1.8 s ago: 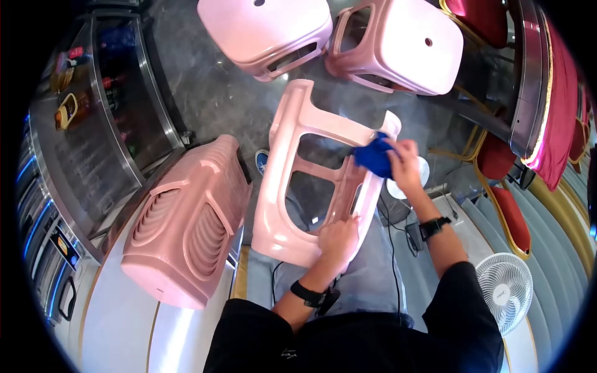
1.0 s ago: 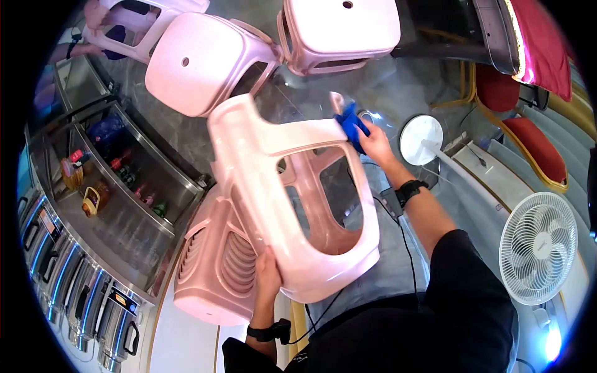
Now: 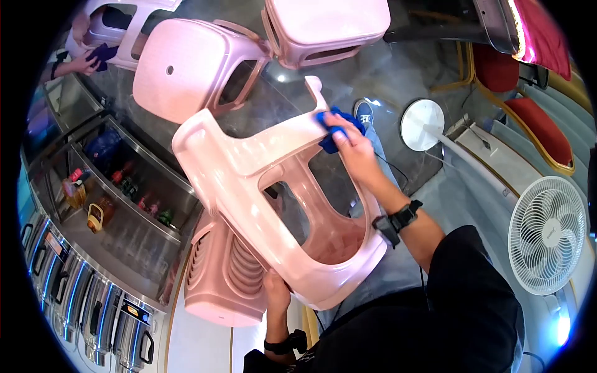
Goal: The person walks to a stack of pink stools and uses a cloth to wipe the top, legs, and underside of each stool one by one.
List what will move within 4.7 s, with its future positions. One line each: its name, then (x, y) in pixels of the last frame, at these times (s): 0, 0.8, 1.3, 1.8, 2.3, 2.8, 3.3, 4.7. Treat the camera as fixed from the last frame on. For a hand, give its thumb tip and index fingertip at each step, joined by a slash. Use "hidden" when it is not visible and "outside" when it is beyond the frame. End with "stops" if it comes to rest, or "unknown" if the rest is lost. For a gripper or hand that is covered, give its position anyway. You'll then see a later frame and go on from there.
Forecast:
pink plastic stool: (285, 200) (288, 200) (277, 202) (301, 165) (316, 155) (311, 173) (313, 179) (283, 203)
blue cloth: (338, 129) (332, 121) (310, 178) (318, 138) (345, 163) (312, 103) (302, 99) (347, 154)
left hand: (271, 266)/(290, 267) (286, 245)/(303, 253) (253, 262)/(269, 256) (263, 221)/(256, 208) (311, 189)/(321, 196) (320, 199)/(320, 203) (347, 212)/(331, 205) (284, 251)/(275, 244)
right hand: (334, 134)/(328, 120) (310, 140)/(303, 124) (342, 152)/(325, 161) (310, 152)/(300, 161) (333, 201)/(333, 169) (298, 134)/(295, 119) (286, 85)/(299, 69) (344, 173)/(336, 148)

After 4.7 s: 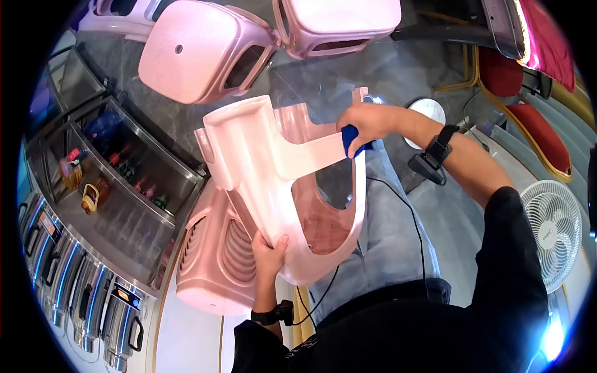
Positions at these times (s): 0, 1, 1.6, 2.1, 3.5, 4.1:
pink plastic stool: (285, 186) (265, 193) (273, 200) (289, 207) (281, 194) (277, 187)
blue cloth: (353, 140) (308, 123) (305, 130) (300, 143) (324, 65) (331, 63)
left hand: (282, 235)/(274, 228) (291, 230)/(281, 225) (278, 238)/(273, 230) (260, 255)/(260, 243) (240, 248)/(244, 241) (230, 248)/(232, 234)
right hand: (349, 159)/(341, 134) (297, 130)/(296, 102) (306, 158)/(293, 116) (321, 167)/(282, 133) (338, 82)/(328, 63) (335, 83)/(335, 49)

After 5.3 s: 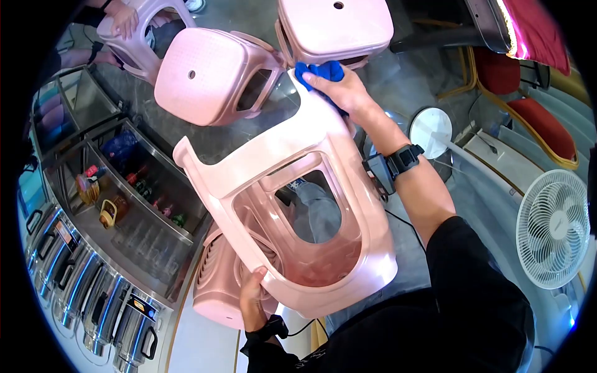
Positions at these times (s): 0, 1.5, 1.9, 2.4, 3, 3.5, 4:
pink plastic stool: (297, 205) (274, 207) (267, 206) (312, 176) (324, 180) (316, 188) (310, 193)
blue cloth: (320, 75) (335, 159) (344, 206) (311, 245) (322, 136) (301, 115) (309, 125)
left hand: (259, 268)/(262, 258) (242, 252)/(252, 249) (229, 254)/(230, 246) (278, 200)/(291, 193) (324, 212)/(311, 200) (319, 220)/(307, 209) (311, 225)/(300, 217)
right hand: (305, 78)/(314, 75) (332, 168)/(330, 163) (342, 224)/(335, 205) (318, 254)/(312, 235) (327, 143)/(324, 124) (302, 125)/(314, 107) (310, 131)/(321, 121)

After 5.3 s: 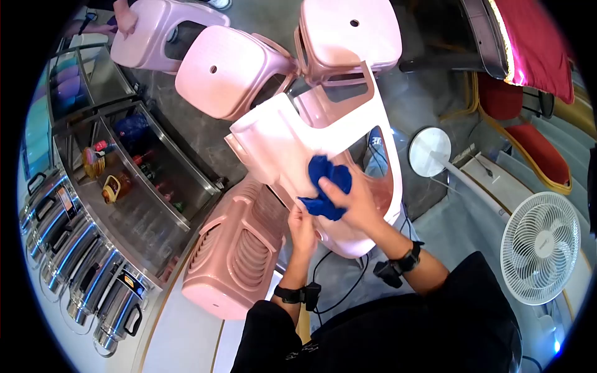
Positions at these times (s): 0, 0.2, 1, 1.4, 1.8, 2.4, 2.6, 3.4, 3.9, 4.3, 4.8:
pink plastic stool: (322, 163) (319, 171) (313, 182) (302, 187) (297, 193) (288, 191) (289, 191) (293, 196) (301, 199) (298, 205) (288, 185)
blue cloth: (327, 186) (327, 186) (307, 111) (324, 115) (254, 150) (328, 217) (299, 176) (286, 168) (278, 166) (366, 154) (327, 223)
left hand: (307, 205)/(313, 201) (321, 209)/(322, 209) (343, 207)/(338, 203) (340, 209)/(336, 207) (328, 213)/(323, 209) (294, 223)/(303, 221) (285, 215)/(298, 212) (248, 219)/(267, 207) (260, 226)/(278, 214) (231, 242)/(246, 227) (239, 239)/(229, 231)
right hand: (324, 184)/(331, 173) (329, 186)/(342, 164) (308, 118)/(318, 95) (323, 96)/(334, 83) (264, 168)/(265, 144) (332, 220)/(337, 202) (304, 175)/(316, 135) (294, 168)/(293, 146) (289, 164)/(295, 144) (352, 145)/(350, 144) (314, 220)/(302, 204)

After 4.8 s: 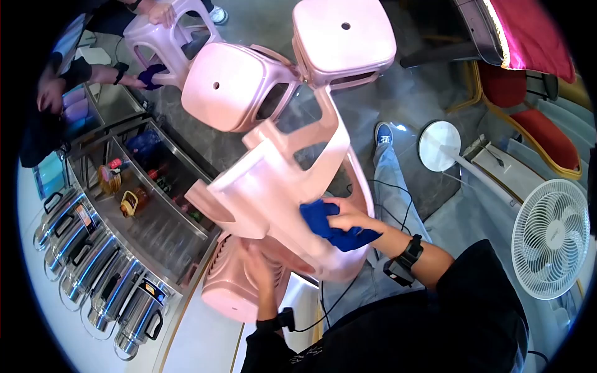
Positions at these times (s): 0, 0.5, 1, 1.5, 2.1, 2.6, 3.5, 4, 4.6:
pink plastic stool: (294, 191) (330, 185) (323, 192) (312, 192) (301, 199) (301, 198) (332, 179) (336, 168) (332, 148)
blue cloth: (332, 226) (316, 179) (300, 180) (328, 153) (349, 143) (353, 151) (393, 185) (384, 139) (395, 162)
left hand: (251, 244)/(242, 237) (311, 214)/(321, 204) (317, 219)/(327, 208) (290, 222)/(308, 211) (273, 242)/(289, 228) (268, 240)/(286, 226) (294, 212)/(291, 201) (300, 152)/(291, 149) (330, 156)/(290, 139)
right hand: (319, 223)/(307, 208) (318, 170)/(329, 150) (312, 189)/(311, 169) (332, 150)/(341, 133) (340, 130)/(346, 130) (352, 141)/(359, 137) (392, 180)/(377, 185) (386, 142)/(377, 146) (397, 154)/(397, 154)

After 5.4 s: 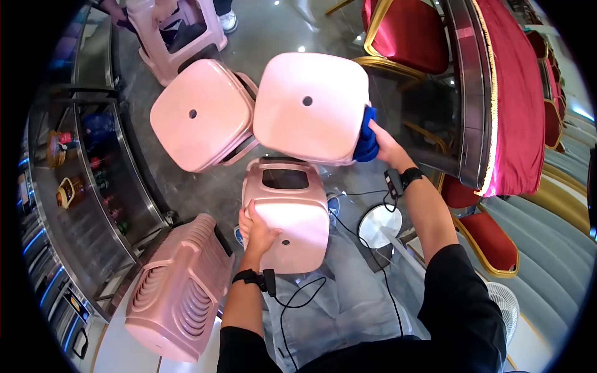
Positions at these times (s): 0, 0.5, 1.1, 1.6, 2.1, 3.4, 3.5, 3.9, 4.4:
pink plastic stool: (287, 216) (265, 207) stops
pink plastic stool: (312, 107) (371, 330) (295, 356) outside outside outside outside outside (320, 369)
blue cloth: (367, 136) (361, 274) outside outside (230, 306) (294, 282) (298, 280) (364, 325) (391, 322)
left hand: (280, 231)/(251, 200) (226, 256)/(207, 231) (184, 321)/(163, 297) (232, 334)/(231, 327) (251, 325)/(251, 307) (273, 327)/(246, 286) (271, 325)/(245, 284) (267, 325)/(240, 279) (261, 332)/(241, 298)
right hand: (368, 117)/(355, 122) (357, 268)/(353, 256) outside/(251, 367) outside/(346, 360) (233, 303)/(231, 298) (271, 254)/(280, 238) (277, 254)/(287, 238) (375, 322)/(391, 316) (411, 311)/(421, 307)

